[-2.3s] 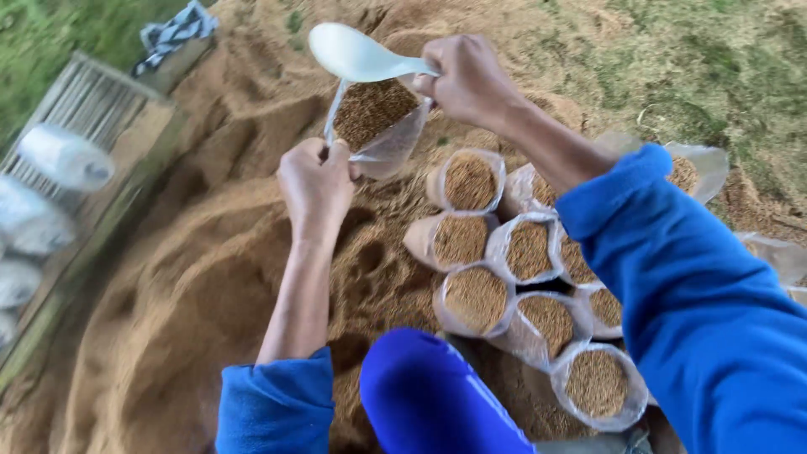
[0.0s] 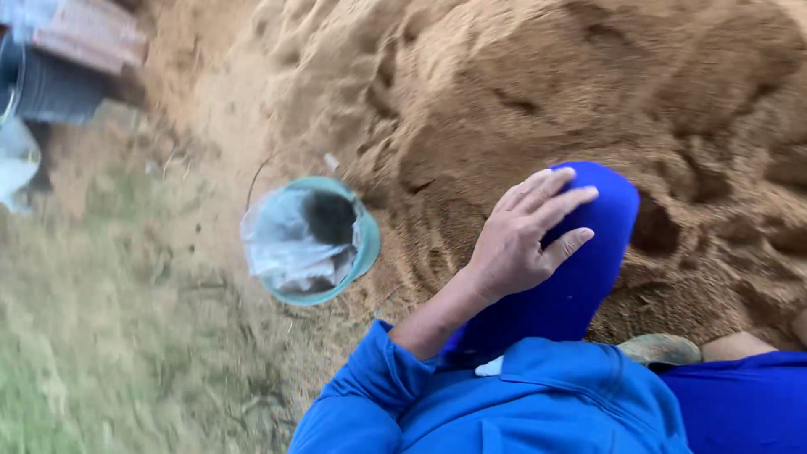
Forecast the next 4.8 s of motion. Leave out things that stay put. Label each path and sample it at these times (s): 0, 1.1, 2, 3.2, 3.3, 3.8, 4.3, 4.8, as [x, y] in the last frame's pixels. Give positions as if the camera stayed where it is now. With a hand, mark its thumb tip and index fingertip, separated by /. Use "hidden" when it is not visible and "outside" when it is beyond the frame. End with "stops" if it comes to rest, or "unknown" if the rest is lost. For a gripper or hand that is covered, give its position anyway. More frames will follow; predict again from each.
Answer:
white plastic scoop spoon: hidden [595, 229] [724, 265] [569, 290] [567, 291] [694, 245] outside [806, 244]
clear flimsy plastic bag: hidden [264, 276] [466, 102] [624, 210] [637, 214] [638, 247] [625, 246] [632, 235]
left hand: [589, 230]/[593, 196] [309, 264]/[312, 266] [438, 166]/[441, 163] [571, 204]/[564, 208] [577, 206]/[569, 211] [616, 232]/[612, 229] [561, 194]/[534, 198] [541, 159]/[534, 166]
right hand: [750, 308]/[756, 303] [427, 359]/[431, 358] [698, 298]/[720, 293] [581, 314]/[622, 265] [582, 313]/[610, 269] [646, 282]/[650, 273] [735, 285]/[721, 275] [764, 289]/[750, 281]

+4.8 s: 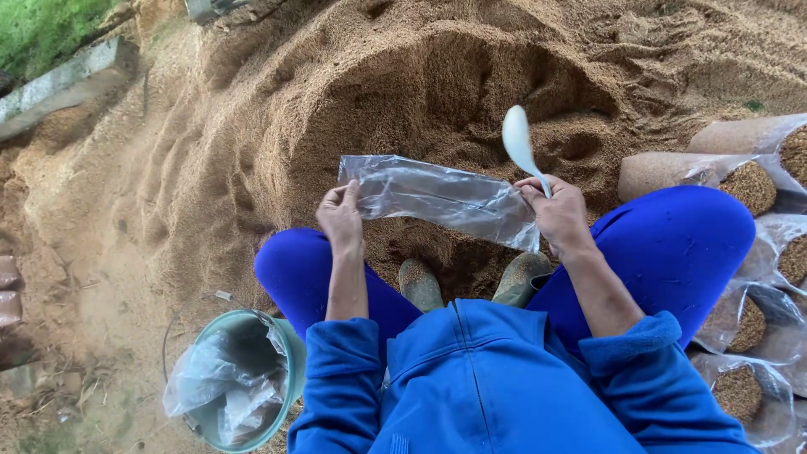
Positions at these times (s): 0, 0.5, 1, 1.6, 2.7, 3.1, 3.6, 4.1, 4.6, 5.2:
white plastic scoop spoon: [522, 149] [462, 199] [469, 192] [461, 186] [457, 187] [452, 174] [436, 178] [426, 175] [434, 183] [432, 165]
clear flimsy plastic bag: [439, 199] [401, 210] [410, 233] [446, 224] [457, 244] [450, 232] [424, 233] [414, 207] [416, 210] [427, 223]
left hand: [355, 182]/[355, 189] [471, 231]/[469, 236] [459, 235]/[444, 204] [418, 225]/[417, 215] [431, 251]/[425, 222] [414, 240]/[415, 225] [397, 220]/[401, 220] [408, 201]/[410, 191] [402, 195]/[403, 180] [408, 205]/[405, 212]
right hand: [523, 188]/[515, 188] [464, 228]/[462, 229] [473, 227]/[468, 224] [473, 220]/[468, 218] [476, 217]/[472, 215] [473, 206]/[469, 204] [453, 204]/[452, 198] [442, 200]/[438, 199] [449, 201]/[448, 191] [449, 188]/[449, 192]

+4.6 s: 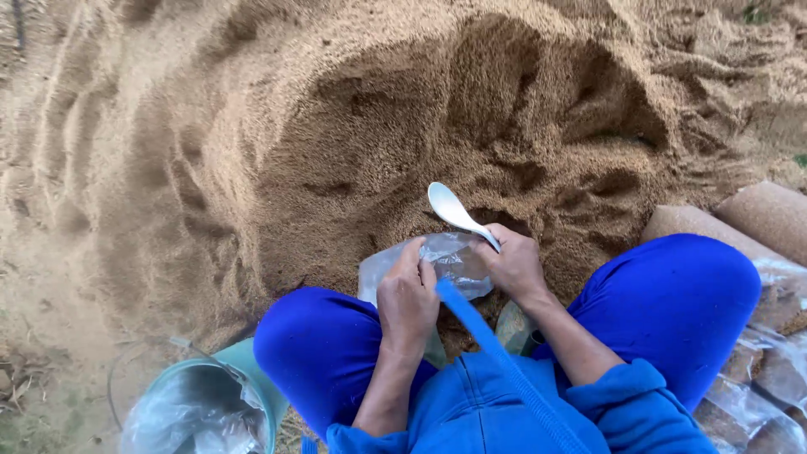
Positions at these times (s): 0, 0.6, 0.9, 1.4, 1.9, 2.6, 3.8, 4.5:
white plastic scoop spoon: [456, 213] [461, 206] [516, 206] [504, 215] [500, 216] [580, 181] [502, 172] [422, 219]
clear flimsy plastic bag: [435, 265] [448, 281] [423, 268] [433, 263] [433, 276] [424, 267] [418, 244] [412, 239]
left hand: [421, 258]/[423, 234] [425, 261]/[419, 262] [384, 249]/[380, 259] [401, 254]/[394, 261] [392, 262]/[392, 260] [384, 250]/[382, 252] [386, 232]/[388, 226] [385, 223]/[390, 219]
right hand: [474, 244]/[473, 226] [480, 241]/[479, 242] [530, 235]/[530, 233] [507, 240]/[505, 234] [509, 229]/[499, 224] [587, 208]/[613, 197] [519, 184]/[518, 181] [448, 226]/[450, 227]

